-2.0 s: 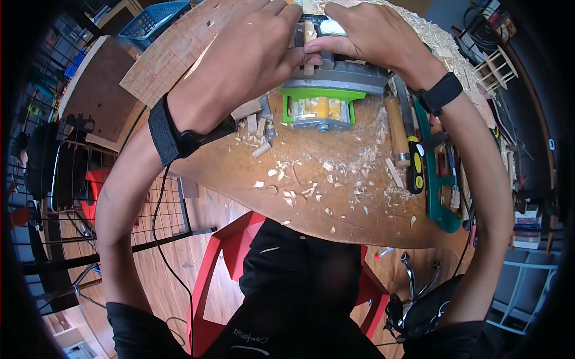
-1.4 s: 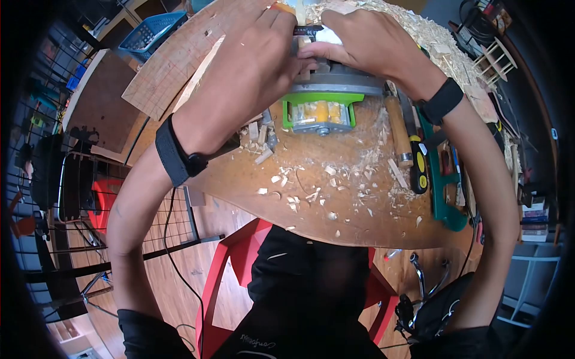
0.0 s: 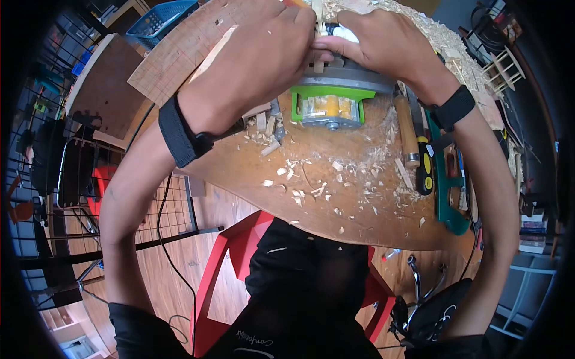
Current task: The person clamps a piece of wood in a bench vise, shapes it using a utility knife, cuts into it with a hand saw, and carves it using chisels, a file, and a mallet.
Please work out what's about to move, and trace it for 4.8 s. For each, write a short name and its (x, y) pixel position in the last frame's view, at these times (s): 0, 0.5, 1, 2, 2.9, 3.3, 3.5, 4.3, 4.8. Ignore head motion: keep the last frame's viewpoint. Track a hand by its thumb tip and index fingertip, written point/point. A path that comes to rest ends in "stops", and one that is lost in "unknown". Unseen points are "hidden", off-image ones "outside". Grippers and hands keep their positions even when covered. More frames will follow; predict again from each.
utility knife with black blade and white-wrapped yellow handle: (341, 32) (339, 29) (339, 28) (338, 20) (341, 32) (336, 19) (335, 18) (340, 30) (340, 27)
left hand: (312, 47)/(310, 12) (315, 47)/outside (317, 52)/(300, 32) (318, 44)/(314, 2) (320, 59)/(303, 33) (329, 53)/(312, 7) (328, 51)/(313, 5) (314, 57)/(297, 22) (326, 56)/(310, 11)
right hand: (326, 46)/(345, 27) (325, 43)/(343, 20) (326, 48)/(343, 19) (327, 38)/(348, 16) (324, 49)/(349, 25) (326, 44)/(351, 13) (325, 44)/(353, 12) (328, 42)/(345, 22) (323, 45)/(351, 22)

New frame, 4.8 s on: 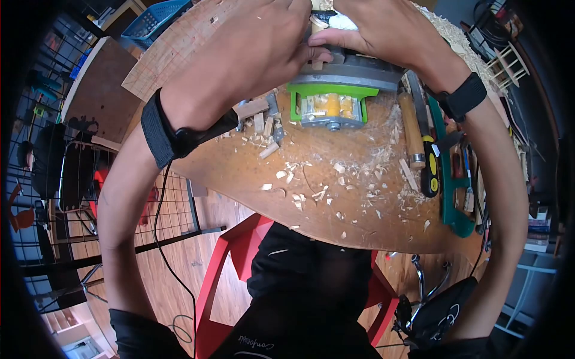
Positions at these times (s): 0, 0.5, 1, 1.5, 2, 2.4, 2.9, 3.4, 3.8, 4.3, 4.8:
utility knife with black blade and white-wrapped yellow handle: (339, 21) (338, 20) (340, 26) (342, 28) (357, 18) (388, 12) (388, 3) (364, 13) (361, 8) (352, 9) (339, 12)
left hand: (324, 52)/(306, 4) (337, 47)/outside (322, 52)/outside (319, 50)/(292, 32) (293, 15)/outside (227, 23)/(253, 0) (259, 13)/outside (269, 22)/(308, 26) (294, 21)/outside (296, 86)/outside (307, 28)/outside
right hand: (321, 40)/(351, 16) (328, 32)/(355, 15) (322, 36)/(344, 8) (328, 40)/(350, 20) (338, 33)/(354, 1) (387, 20)/(398, 8) (384, 6)/outside (371, 23)/(378, 13) (372, 18)/(379, 12) (375, 11)/(377, 9) (359, 10)/outside

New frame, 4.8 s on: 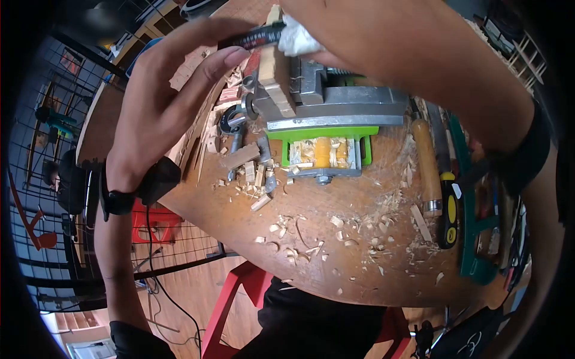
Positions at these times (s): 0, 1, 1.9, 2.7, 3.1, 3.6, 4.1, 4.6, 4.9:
utility knife with black blade and white-wrapped yellow handle: (293, 37) (324, 68) (324, 56) (334, 66) (328, 64) (328, 60) (326, 42) (329, 43) (328, 49)
left hand: (249, 76)/(249, 20) outside/(271, 15) (271, 26)/outside (249, 91)/(260, 52) (246, 82)/(265, 51) (224, 78)/(272, 55) (239, 60)/(267, 45) (233, 53)/(276, 43) (232, 62)/(271, 47)
right hand: (320, 27)/(319, 3) (351, 58)/(328, 32) (347, 55)/(302, 15) (340, 75)/(334, 46) (337, 78)/(333, 40) (339, 69)/(331, 35) (336, 56)/(332, 26) (334, 60)/(332, 28) (335, 67)/(334, 35)

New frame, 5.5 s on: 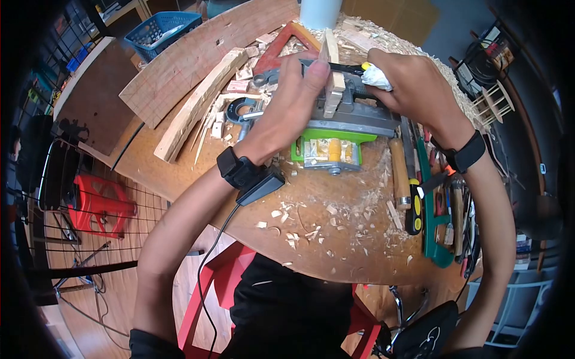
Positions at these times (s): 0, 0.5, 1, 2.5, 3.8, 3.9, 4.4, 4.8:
utility knife with black blade and white-wrapped yellow handle: (372, 75) (371, 73) (366, 64) (360, 34) (364, 53) (363, 52) (362, 53) (368, 52)
left hand: (322, 64)/(318, 64) (323, 63)/(315, 75) (320, 57)/(314, 73) (327, 117)/(317, 24) (335, 109)/(333, 32) (334, 108)/(332, 31) (333, 101)/(334, 27) (333, 103)/(332, 19)
right hand: (365, 86)/(373, 65) (369, 82)/(375, 62) (364, 72)/(375, 56) (338, 54)/(352, 42) (344, 82)/(356, 54) (343, 88)/(358, 55) (348, 83)/(362, 41) (346, 77)/(362, 55)

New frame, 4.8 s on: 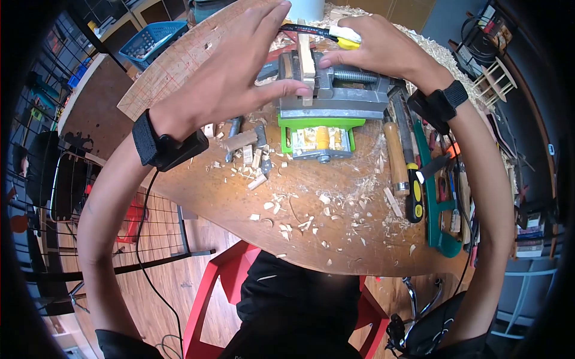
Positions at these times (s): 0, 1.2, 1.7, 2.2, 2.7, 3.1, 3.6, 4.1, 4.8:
utility knife with black blade and white-wrapped yellow handle: (343, 35) (352, 29) (329, 36) (331, 38) (329, 37) (330, 38) (331, 43) stops
left hand: (304, 90)/(293, 8) (305, 97)/(283, 16) (304, 95)/(295, 26) (308, 89)/(298, 29) (308, 86)/(296, 29) (314, 93)/(287, 41) (321, 96)/(298, 24) (316, 91)/(287, 28) (325, 95)/(291, 22)
right hand: (322, 63)/(340, 39) (346, 41)/(353, 26) (324, 44)/(329, 27) (328, 48)/(331, 33) (327, 45)/(330, 26) (330, 49)/(334, 32) (324, 55)/(341, 41) (326, 84)/(343, 41) (316, 78)/(329, 37)

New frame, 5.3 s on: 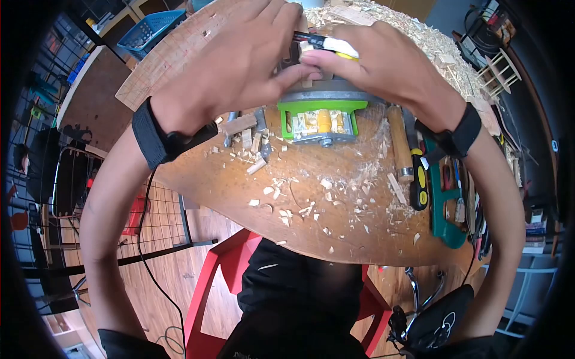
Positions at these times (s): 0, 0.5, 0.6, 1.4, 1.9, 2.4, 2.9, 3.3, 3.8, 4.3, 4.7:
utility knife with black blade and white-wrapped yellow handle: (339, 47) (336, 19) (329, 18) (329, 20) (329, 21) (331, 24) (335, 26) (327, 24) (326, 27) (329, 34) (327, 19)
left hand: (316, 84)/(291, 9) (294, 63)/(299, 4) (296, 67)/(293, 10) (305, 63)/(291, 17) (313, 64)/(290, 14) (315, 72)/(288, 13) (317, 67)/(299, 14) (318, 69)/(300, 17) (313, 66)/(308, 11) (312, 64)/(291, 25) (306, 58)/(289, 13)
right hand: (308, 66)/(335, 53) (326, 53)/(360, 26) (321, 50)/(349, 17) (317, 57)/(351, 20) (317, 64)/(354, 30) (312, 62)/(346, 28) (317, 58)/(337, 25) (312, 62)/(333, 27) (306, 61)/(329, 32) (302, 61)/(333, 38) (310, 57)/(340, 18)

